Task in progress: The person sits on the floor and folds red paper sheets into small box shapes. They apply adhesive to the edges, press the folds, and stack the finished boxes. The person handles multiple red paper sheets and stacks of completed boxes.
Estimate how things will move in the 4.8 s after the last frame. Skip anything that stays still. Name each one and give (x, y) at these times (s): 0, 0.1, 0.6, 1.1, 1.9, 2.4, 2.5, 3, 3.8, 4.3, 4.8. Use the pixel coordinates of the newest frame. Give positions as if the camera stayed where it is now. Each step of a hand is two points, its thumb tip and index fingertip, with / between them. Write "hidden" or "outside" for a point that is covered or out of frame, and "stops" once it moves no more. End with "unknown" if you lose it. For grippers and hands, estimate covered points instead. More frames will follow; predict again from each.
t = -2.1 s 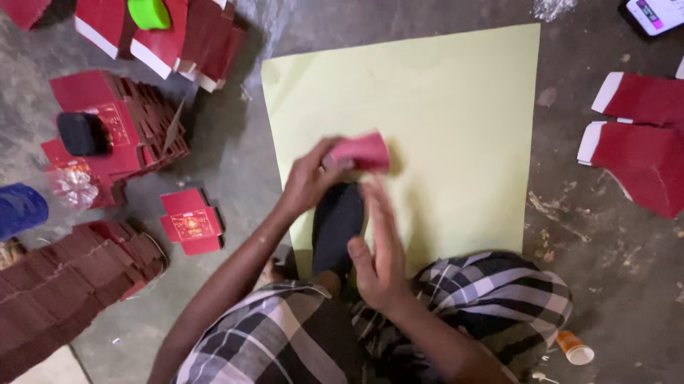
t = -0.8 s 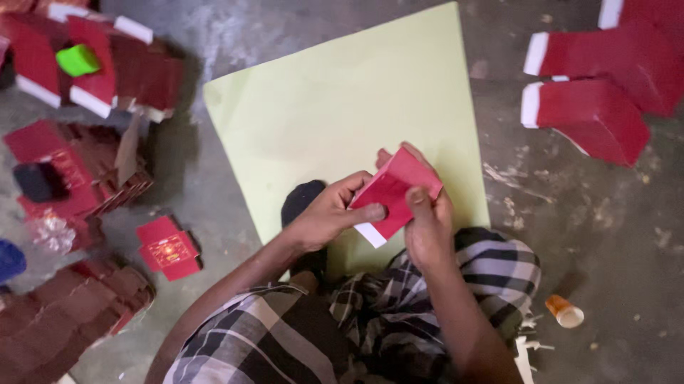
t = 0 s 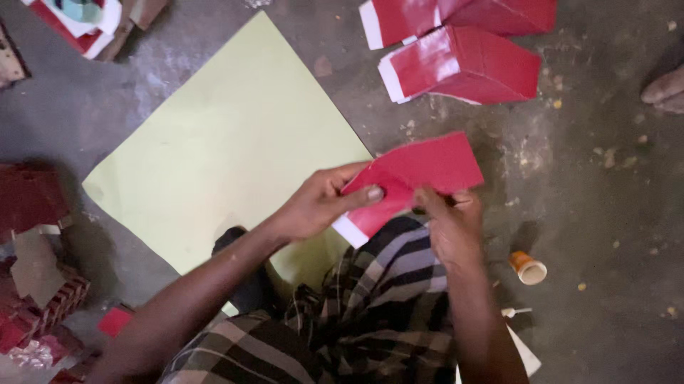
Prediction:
bundle of long red sheets with white tab: (408, 179) (424, 155) (475, 100) (459, 87) (466, 89) (459, 89) (456, 93) (430, 59) stops
loose gold-printed red box blank: (37, 267) (37, 267) (37, 267) (37, 267) (37, 267) (37, 267) (37, 267) (37, 267) (84, 274) (111, 278) (134, 315)
left hand: (376, 187)/(389, 166) (396, 171)/(406, 157) (436, 120)/(443, 80) (427, 125)/(439, 91) (423, 123)/(434, 90) (415, 123)/(426, 92) (414, 125)/(423, 93) (329, 173)/(341, 152) (27, 282)/outside (120, 326)/(78, 329) (134, 327)/(129, 314)
right hand: (411, 183)/(418, 166) (428, 171)/(430, 159) (453, 129)/(453, 127) (441, 115)/(449, 110) (458, 109)/(464, 108) (458, 115)/(466, 124) (458, 117)/(467, 128) (480, 149)/(475, 154) (142, 286)/(158, 276) (134, 267)/(134, 259) (109, 304)/(96, 283)

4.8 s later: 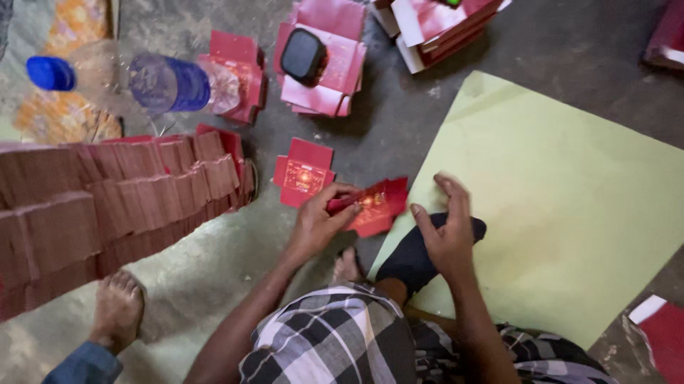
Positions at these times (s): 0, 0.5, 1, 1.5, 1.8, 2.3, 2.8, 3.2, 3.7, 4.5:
small stack of gold-printed red box blanks: (303, 174) (319, 173) (325, 184) (514, 239) (491, 236) (496, 230) (507, 218) (495, 225) (494, 218) (501, 222)
loose gold-printed red box blank: (374, 206) (317, 170) hidden hidden hidden hidden hidden hidden hidden hidden
left hand: (359, 209)/(357, 191) (309, 169)/(301, 149) (318, 176)/(304, 169) (480, 229)/(499, 212) (468, 230)/(490, 210) (480, 227)/(495, 207) (494, 215)/(491, 184) (491, 230)/(474, 222) (472, 238)/(494, 228) (480, 229)/(487, 213)
right hand: (415, 206)/(427, 187) (334, 201)/(335, 206) (338, 202)/(340, 207) (512, 245)/(528, 227) (491, 241)/(553, 223) (495, 238)/(517, 222) (511, 236)/(509, 227) (497, 251)/(480, 242) (474, 250)/(464, 262) (469, 252)/(466, 260)

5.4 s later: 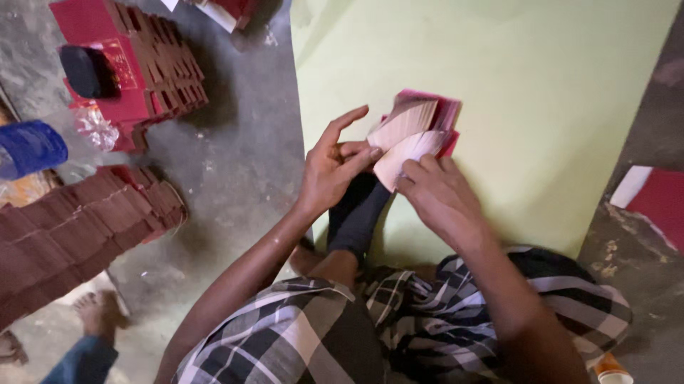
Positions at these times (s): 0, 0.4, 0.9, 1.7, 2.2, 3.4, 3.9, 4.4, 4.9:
left hand: (374, 152)/(362, 109) (376, 143)/(357, 93) (380, 135)/(381, 109) (382, 132)/(383, 101) (384, 132)/(386, 104) (390, 126)/(394, 100) (393, 125)/(397, 99) (393, 125)/(400, 100) (401, 123)/(405, 96)

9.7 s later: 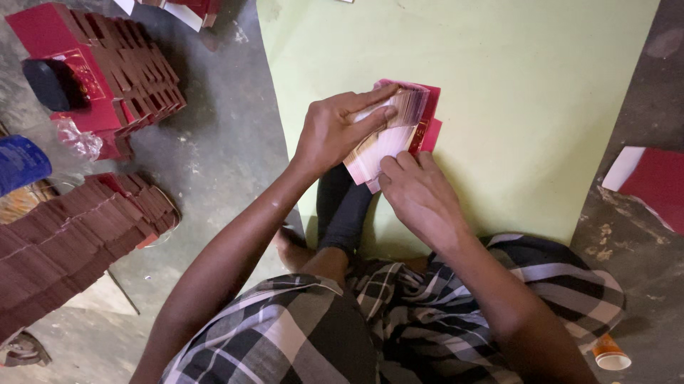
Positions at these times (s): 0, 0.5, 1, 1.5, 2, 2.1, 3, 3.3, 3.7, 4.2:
small stack of gold-printed red box blanks: (393, 132) (394, 133) (394, 133) (393, 133) (394, 132) (394, 133) (400, 136) (389, 149) (384, 161) (349, 196)
left hand: (387, 113)/(390, 86) (394, 110)/(395, 80) (395, 106)/(398, 77) (393, 111)/(398, 76) (393, 110)/(400, 80) (395, 110)/(402, 82) (396, 157)/(401, 119) (369, 146)/(371, 114) (350, 161)/(351, 141) (324, 195)/(338, 165)
right hand: (393, 189)/(391, 186) (392, 190)/(391, 187) (390, 189)/(388, 186) (389, 190)/(388, 186) (389, 190)/(387, 187) (387, 190)/(386, 187) (431, 119)/(420, 112) (415, 156)/(421, 130) (410, 168)/(420, 154) (389, 214)/(387, 176)

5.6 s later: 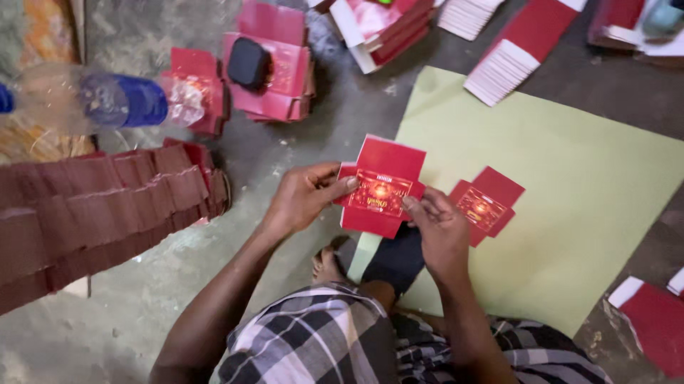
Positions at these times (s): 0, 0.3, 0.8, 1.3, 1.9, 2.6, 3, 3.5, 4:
small stack of gold-printed red box blanks: (382, 189) (351, 131) (245, 56) (250, 74) stops
thin batch of gold-printed red box blanks: (484, 205) (484, 205) (484, 205) (484, 205) (467, 208) (473, 217) (478, 214) (480, 243) (477, 234)
black rounded case: (249, 63) (244, 70) (231, 57) (247, 75) (226, 78) stops
left hand: (350, 179)/(352, 172) (269, 84)/(226, 40) (256, 76)/(206, 37) (267, 93)/(226, 58) (438, 229)/(445, 209) (457, 203)/(450, 175) (465, 211)/(469, 179) (449, 235)/(466, 221) (450, 232)/(464, 220)
right hand: (412, 202)/(410, 188) (387, 142)/(386, 130) (276, 57)/(276, 54) (425, 164)/(456, 139) (476, 226)/(477, 218) (474, 232)/(486, 225) (491, 237)/(497, 226) (472, 248)/(523, 229) (483, 244)/(491, 233)

